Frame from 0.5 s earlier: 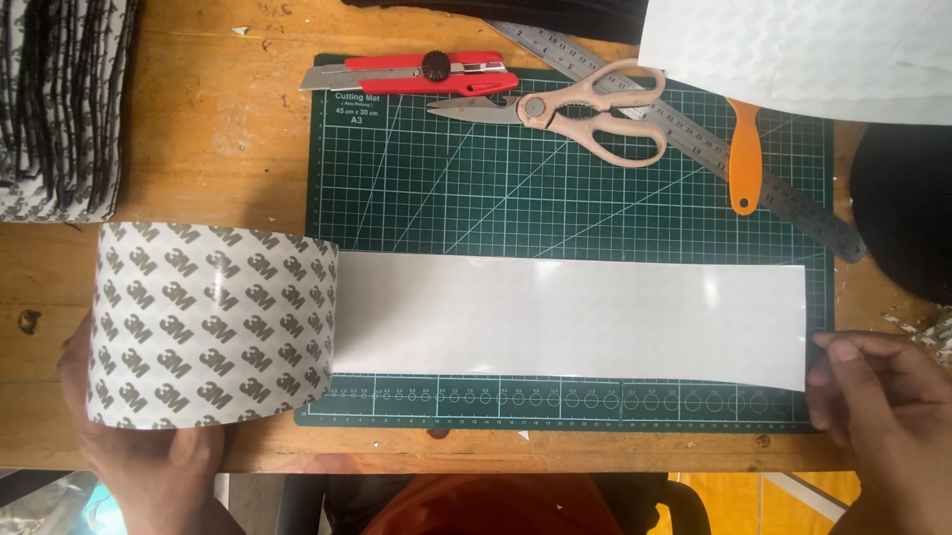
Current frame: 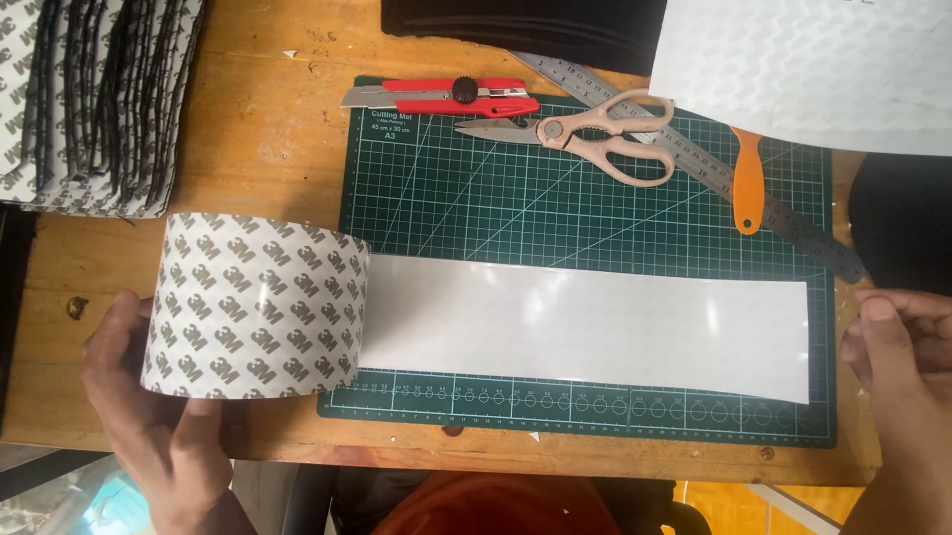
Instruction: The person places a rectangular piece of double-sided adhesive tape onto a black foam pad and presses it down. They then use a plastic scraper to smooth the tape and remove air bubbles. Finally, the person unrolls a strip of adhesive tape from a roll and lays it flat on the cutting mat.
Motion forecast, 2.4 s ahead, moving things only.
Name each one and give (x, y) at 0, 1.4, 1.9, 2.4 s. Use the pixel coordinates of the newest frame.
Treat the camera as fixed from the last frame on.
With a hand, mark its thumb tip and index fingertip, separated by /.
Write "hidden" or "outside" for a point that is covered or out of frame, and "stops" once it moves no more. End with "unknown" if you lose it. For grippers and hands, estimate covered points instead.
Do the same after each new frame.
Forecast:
left hand: (203, 397)/(121, 307) (107, 314)/(115, 286) unknown
right hand: (876, 301)/(870, 301) (911, 267)/(915, 253) unknown

